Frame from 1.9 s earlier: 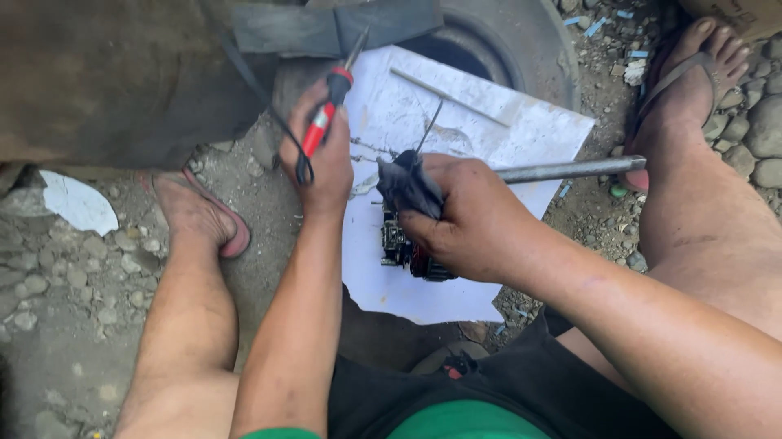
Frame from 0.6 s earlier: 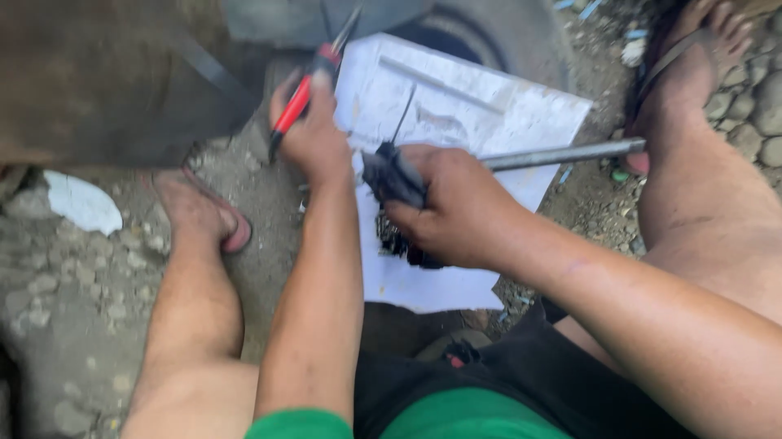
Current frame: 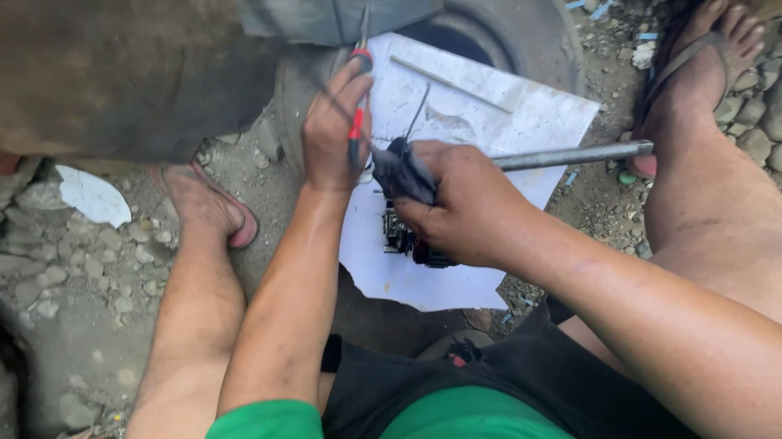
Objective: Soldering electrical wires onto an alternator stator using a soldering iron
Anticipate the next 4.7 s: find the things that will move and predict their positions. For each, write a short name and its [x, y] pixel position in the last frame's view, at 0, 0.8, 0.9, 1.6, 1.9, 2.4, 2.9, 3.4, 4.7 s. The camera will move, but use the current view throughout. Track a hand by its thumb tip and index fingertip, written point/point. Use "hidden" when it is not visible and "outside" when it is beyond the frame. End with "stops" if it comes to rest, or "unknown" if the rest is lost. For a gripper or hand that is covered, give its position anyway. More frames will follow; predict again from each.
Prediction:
red-handled soldering iron: [359, 100] [312, 101] [309, 78] [332, 117] [310, 112] [95, 213] [245, 210] [256, 209] [271, 209]
dark gray rag: [403, 172] [401, 166] [403, 165] [402, 168] [402, 165] [409, 155] stops
left hand: [360, 96]/[369, 78] [326, 83]/[303, 84] [326, 73]/[303, 71] [341, 105]/[328, 90] [311, 90]/[308, 100] [141, 197]/[124, 195] [268, 203]/[250, 195] [279, 202]/[259, 197] [298, 207]/[271, 195]
right hand: [408, 203]/[422, 201] [398, 193]/[414, 195] [398, 193]/[415, 195] [406, 199]/[421, 195] [407, 197]/[422, 192] [412, 184]/[427, 192] [405, 174]/[421, 185] [407, 174]/[425, 184] [403, 176]/[421, 190]

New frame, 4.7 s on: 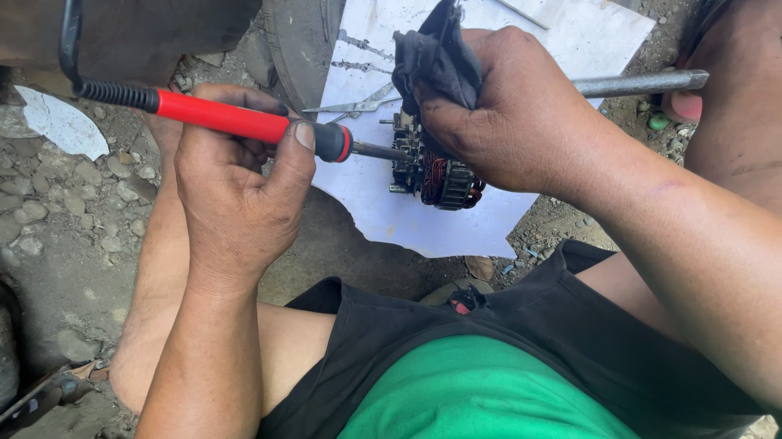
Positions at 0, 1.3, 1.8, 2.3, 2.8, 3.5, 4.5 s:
red-handled soldering iron: [269, 127] [275, 131] [275, 131] [276, 132] [278, 133] [279, 125] [281, 113]
left hand: [303, 127]/[269, 110] [309, 131]/[277, 114] [310, 131]/[279, 115] [311, 132]/[277, 112] [312, 134]/[280, 114] [311, 125]/[276, 105] [310, 117]/[282, 93]
right hand: [431, 95]/[453, 112] [442, 109]/[448, 112] [437, 108]/[445, 112] [435, 107]/[447, 114] [434, 108]/[448, 113] stops

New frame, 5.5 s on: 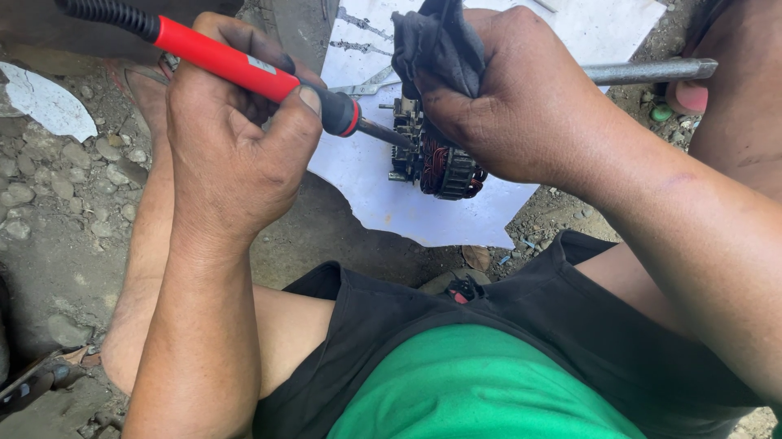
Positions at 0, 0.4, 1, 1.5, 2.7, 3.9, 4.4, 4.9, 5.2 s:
red-handled soldering iron: [274, 84] [268, 81] [290, 83] [303, 82] [308, 93] [313, 90] [314, 87] stops
left hand: [302, 92]/[275, 60] [297, 88]/[264, 56] [326, 85]/[284, 62] [349, 85]/[291, 61] [346, 99]/[309, 79] [355, 95]/[312, 70] [353, 94]/[314, 71] [362, 87]/[311, 64] [361, 87]/[308, 65]
right hand: [449, 95]/[462, 93] [449, 99]/[459, 95] [430, 75]/[458, 85] [434, 76]/[449, 87] [430, 77]/[454, 90] [437, 87]/[449, 90] [435, 84]/[449, 90] [438, 91]/[451, 91] [440, 91]/[449, 90]

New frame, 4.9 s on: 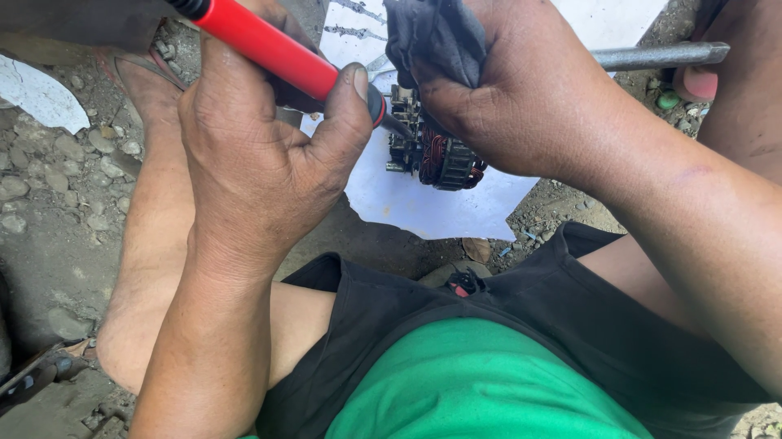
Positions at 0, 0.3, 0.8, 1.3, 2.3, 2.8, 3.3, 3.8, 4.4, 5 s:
red-handled soldering iron: [305, 69] [304, 69] [306, 70] [307, 72] [305, 72] [308, 76] [304, 75] [321, 82] [297, 114] [309, 98]
left hand: [355, 72]/[299, 47] [354, 73]/[296, 48] [354, 73]/[300, 56] [353, 75]/[298, 51] [352, 76]/[295, 49] [354, 82]/[305, 72] [354, 80]/[301, 72] [372, 97]/[320, 66] [346, 109]/[305, 88] [357, 94]/[322, 82]
right hand: [436, 77]/[449, 76] [439, 77]/[448, 75] [429, 65]/[442, 73] [421, 62]/[440, 71] [425, 64]/[440, 73] [426, 68]/[444, 76] [435, 76]/[446, 77] [437, 86]/[440, 80] stops

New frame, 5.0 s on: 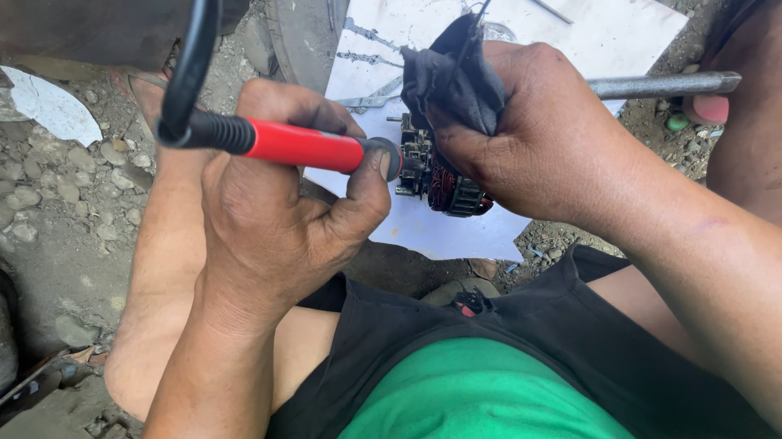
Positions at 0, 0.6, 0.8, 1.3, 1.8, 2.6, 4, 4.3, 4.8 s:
red-handled soldering iron: [328, 150] [328, 133] [323, 128] [320, 124] [319, 120] [317, 122] [313, 127] stops
left hand: [375, 146]/[341, 135] [377, 137]/[333, 117] [377, 133]/[327, 110] [379, 130]/[319, 102] [377, 124]/[316, 102] [377, 126]/[317, 105] stops
right hand: [453, 131]/[460, 128] [451, 125]/[463, 126] [453, 124]/[462, 124] [460, 130]/[462, 126] [459, 129]/[461, 124] [452, 122]/[453, 122] [452, 121]/[470, 127] [442, 115]/[463, 126] [447, 119]/[469, 127]

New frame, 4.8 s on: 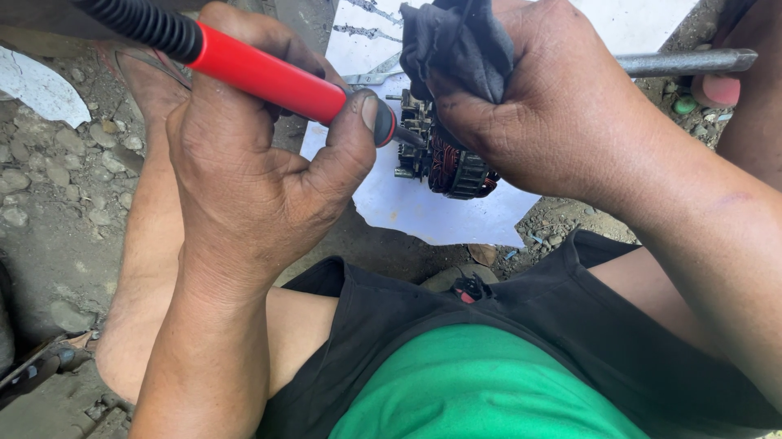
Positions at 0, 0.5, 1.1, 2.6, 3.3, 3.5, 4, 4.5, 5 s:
red-handled soldering iron: [303, 93] [303, 89] [304, 85] [301, 85] [294, 80] [293, 79] [285, 75] [285, 80] [321, 103]
left hand: [372, 95]/[306, 72] [370, 92]/[304, 72] [370, 94]/[300, 65] [368, 93]/[312, 71] [362, 88]/[292, 70] [362, 88]/[286, 63] [356, 82]/[269, 64] [350, 85]/[277, 67] [381, 116]/[332, 88]

